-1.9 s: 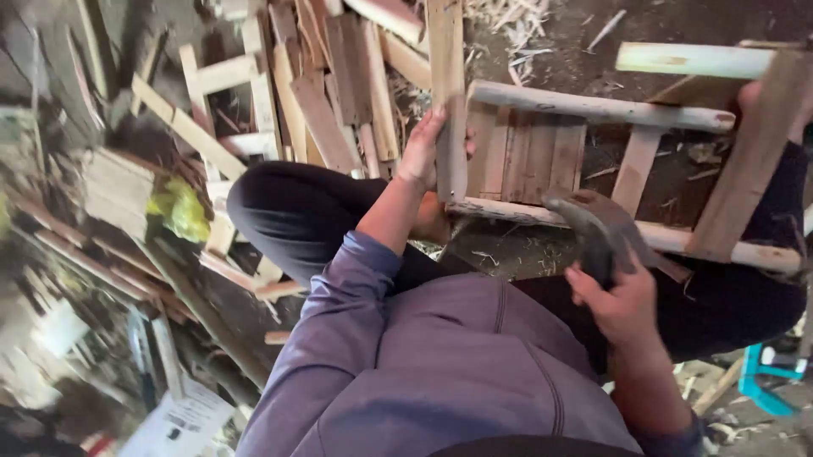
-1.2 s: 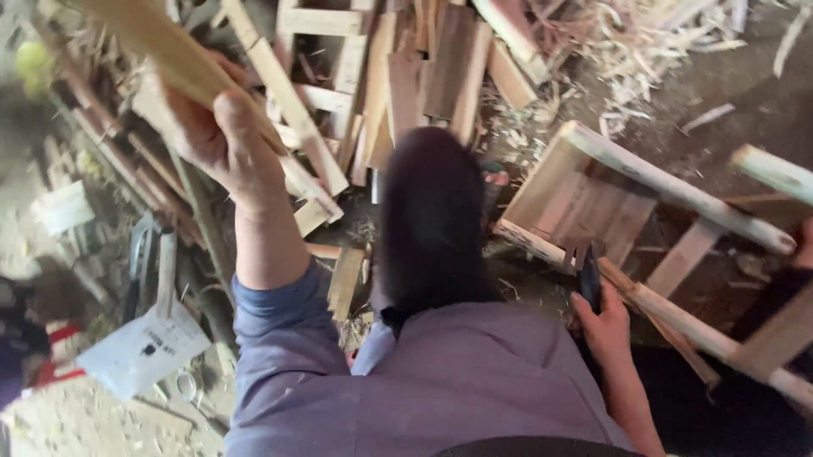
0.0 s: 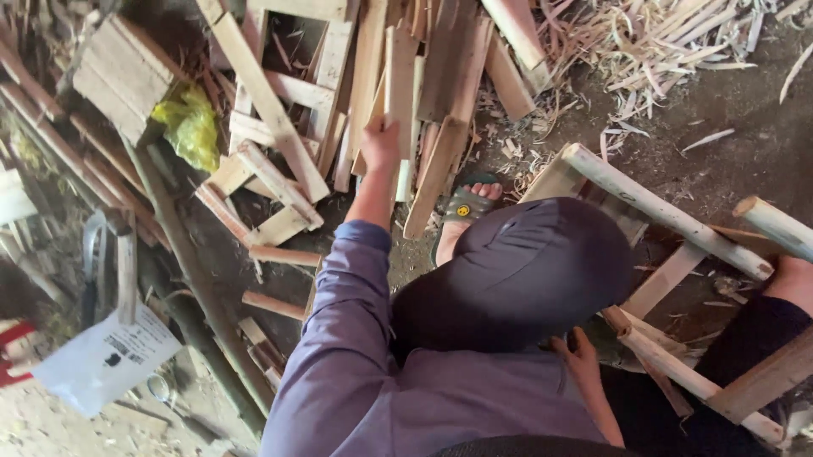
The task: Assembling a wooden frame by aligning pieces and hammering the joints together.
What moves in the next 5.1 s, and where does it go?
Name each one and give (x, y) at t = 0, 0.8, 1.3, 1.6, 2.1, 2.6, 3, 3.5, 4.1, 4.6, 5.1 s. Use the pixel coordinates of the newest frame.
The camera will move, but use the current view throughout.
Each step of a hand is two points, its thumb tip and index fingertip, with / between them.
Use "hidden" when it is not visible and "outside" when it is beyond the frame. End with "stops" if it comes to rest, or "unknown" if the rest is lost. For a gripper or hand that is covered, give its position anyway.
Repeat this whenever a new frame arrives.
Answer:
short pale plank: (399, 89) (438, 65) (441, 60) (465, 61) (527, 91) (524, 97) stops
short grey plank: (445, 57) (445, 57) (445, 57) (468, 62) (513, 72) (505, 72) stops
pale round stick: hidden hidden hidden (462, 77) (462, 77) (431, 118) (400, 113) (352, 80) stops
tapered light plank: hidden hidden hidden hidden hidden hidden hidden hidden outside (386, 8) (448, 107)
thin yellowish slat: hidden hidden hidden hidden hidden hidden hidden hidden (404, 120) (404, 120) (411, 103)
left hand: (392, 124)/(390, 123) (420, 91)/(421, 98) (437, 99)/(425, 91) (462, 106)/(451, 88) (498, 128)/(495, 114) (422, 168)/(407, 149) (383, 141)/(376, 126) (411, 63)/(408, 45) (401, 18)/(403, 21) (378, 92)/(378, 84) (400, 214)/(399, 206)
right hand: (555, 341)/(556, 335) (560, 338)/(557, 325) (556, 343)/(556, 332) (555, 343)/(556, 332) (557, 342)/(556, 334) (557, 355)/(555, 344) (560, 342)/(556, 332) (561, 339)/(557, 338) (562, 344)/(560, 330) (560, 337)/(559, 330) (573, 331)/(569, 327)

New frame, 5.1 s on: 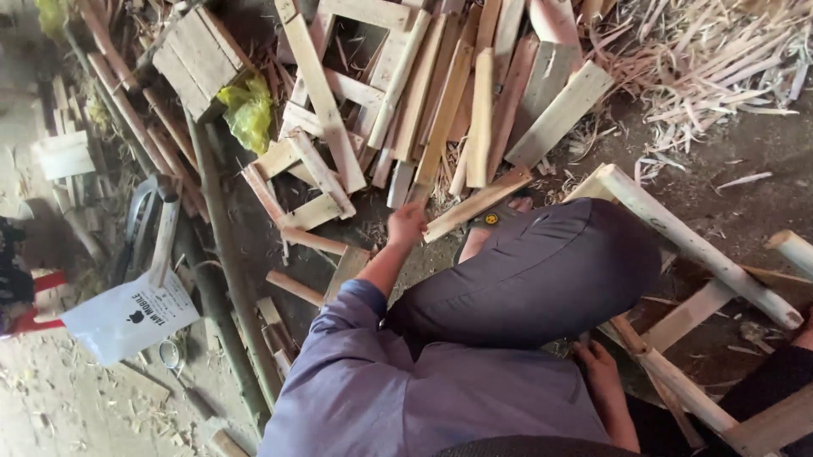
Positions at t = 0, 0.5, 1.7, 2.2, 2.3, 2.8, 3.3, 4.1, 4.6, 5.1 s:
claw hammer: hidden hidden hidden hidden hidden hidden hidden (575, 337) (582, 328) (594, 330)
brown plank with nail holes: hidden hidden (423, 81) (496, 96) (492, 100) (482, 110) (482, 110) (483, 102) outside (595, 200)
wide tan plank: hidden hidden hidden (444, 91) (444, 91) (445, 89) (413, 83) (416, 64) stops
left hand: (421, 212)/(421, 205) (347, 176)/(354, 175) (407, 153)/(408, 144) (463, 162)/(463, 162) (456, 164)/(456, 162) (449, 167)/(423, 138) (389, 137)/(388, 132) (473, 163)/(471, 159) (375, 13)/outside (550, 259)/(541, 224)
right hand: (581, 347)/(576, 343) (578, 343)/(575, 341) (574, 335)/(568, 332) (578, 335)/(572, 335) (578, 335)/(572, 332) (576, 335)/(569, 329) (576, 334)/(569, 331) (571, 335)/(565, 332) (562, 325)/(561, 326) (565, 325)/(565, 326)

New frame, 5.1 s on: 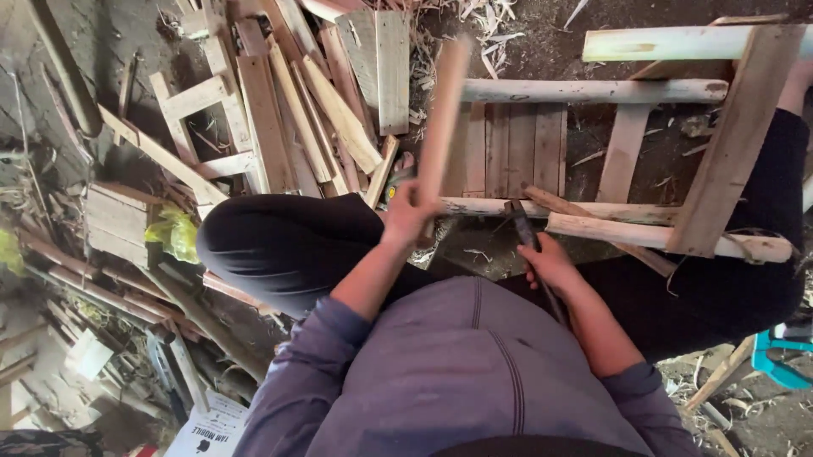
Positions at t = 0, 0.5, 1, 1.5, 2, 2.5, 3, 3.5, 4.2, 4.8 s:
claw hammer: (528, 237) (520, 257) (502, 250) (509, 269) (517, 288) stops
brown plank with nail holes: (441, 133) (442, 142) (449, 148) (461, 158) (456, 162) (458, 152) (458, 141) (458, 126) (453, 123) (451, 119)
left hand: (447, 206)/(424, 182) (443, 202)/(424, 190) (437, 203)/(434, 200) (452, 202)/(448, 199) (427, 100)/(424, 91) (439, 91)/(437, 96) (433, 86)/(433, 83) (453, 143)/(453, 138) (445, 149)/(446, 140) (450, 152)/(444, 148)
right hand: (518, 248)/(525, 246) (519, 281)/(531, 273) (503, 268)/(517, 260) (475, 225)/(487, 212) (473, 242)/(462, 221) (480, 229)/(485, 221) (473, 212)/(474, 202) (467, 219)/(467, 214) (469, 214)/(465, 196) (466, 218)/(465, 202)

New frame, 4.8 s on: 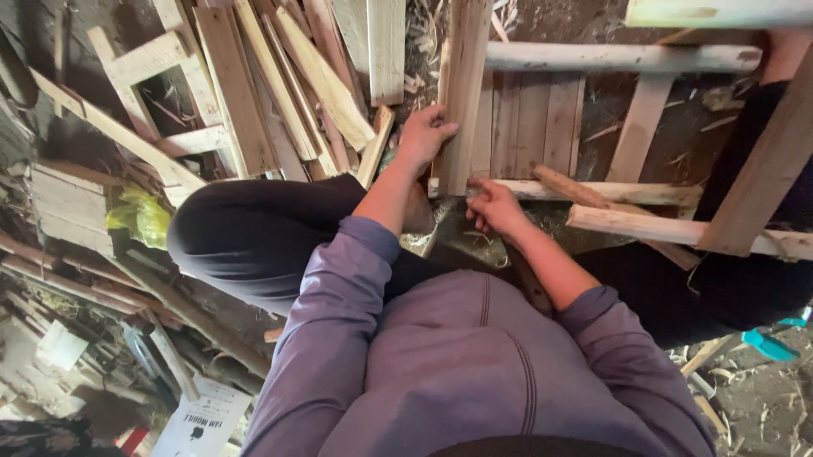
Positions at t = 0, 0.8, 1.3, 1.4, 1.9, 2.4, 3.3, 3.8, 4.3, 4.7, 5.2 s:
brown plank with nail holes: (461, 91) (459, 94) (461, 100) (460, 99) (456, 101) (454, 105) (458, 109) (453, 109) (455, 112) (459, 109) (407, 51)
left hand: (458, 129)/(452, 124) (453, 133)/(447, 127) (454, 130)/(449, 125) (454, 130)/(449, 125) (451, 133)/(443, 126) (450, 134)/(444, 130) (449, 134)/(441, 124) (448, 135)/(439, 124) (448, 135)/(440, 126) (449, 135)/(443, 128) (408, 87)/(405, 84)

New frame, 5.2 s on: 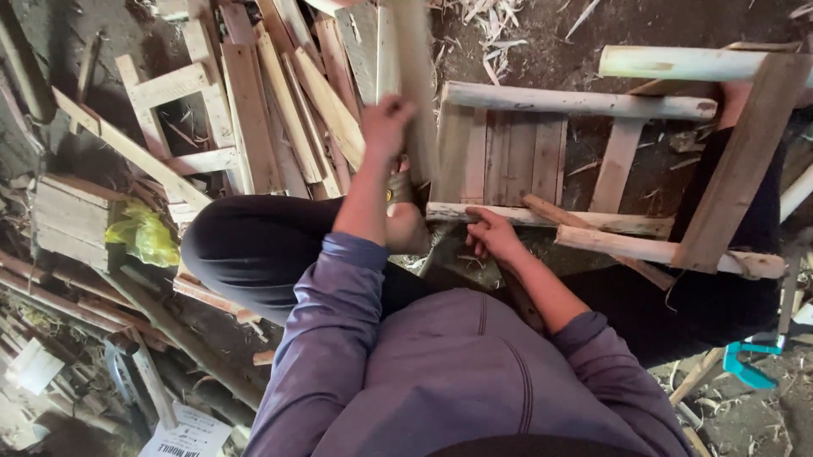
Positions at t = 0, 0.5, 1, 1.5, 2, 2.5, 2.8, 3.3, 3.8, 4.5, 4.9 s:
brown plank with nail holes: (413, 83) (472, 132) (470, 136) (481, 136) (484, 132) (486, 139) (488, 137) (490, 134) (490, 133) (489, 136) (413, 108)
left hand: (413, 113)/(409, 111) (459, 159)/(453, 157) (458, 164)/(452, 162) (473, 168)/(467, 164) (474, 168)/(467, 163) (476, 166)/(469, 161) (478, 166)/(470, 160) (478, 167)/(470, 162) (478, 167)/(468, 163) (477, 169)/(467, 166) (405, 115)/(404, 106)
right hand: (471, 228)/(468, 211) (478, 224)/(476, 208) (480, 222)/(478, 207) (485, 219)/(482, 205) (484, 219)/(484, 202) (484, 219)/(487, 204) (485, 219)/(488, 203) (496, 215)/(494, 201) (498, 212)/(496, 203) (496, 215)/(491, 206) (497, 236)/(503, 232)

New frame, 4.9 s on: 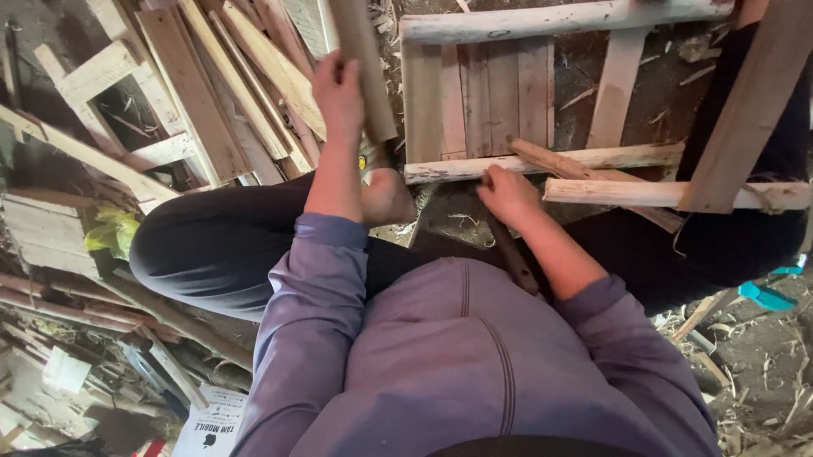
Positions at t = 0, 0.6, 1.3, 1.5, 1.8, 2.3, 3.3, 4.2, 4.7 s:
claw hammer: (506, 248) (496, 219) (460, 120) (447, 118) (453, 117) (481, 115) (555, 107) (472, 131) (472, 138)
brown plank with nail holes: (362, 57) (319, 45) stops
left hand: (357, 67)/(354, 55) (407, 149)/(389, 140) (407, 162)/(393, 166) (410, 166)/(397, 169) (414, 166)/(400, 169) (386, 80)/(379, 77) (397, 49)/(394, 44) (410, 30)/(410, 42) (410, 41)/(411, 42)
right hand: (484, 192)/(490, 186) (501, 241)/(500, 226) (459, 159)/(463, 172) (454, 154)/(458, 170) (457, 154)/(465, 173) (481, 157)/(482, 178) (543, 159)/(536, 185) (480, 169)/(481, 189) (480, 174)/(481, 187)

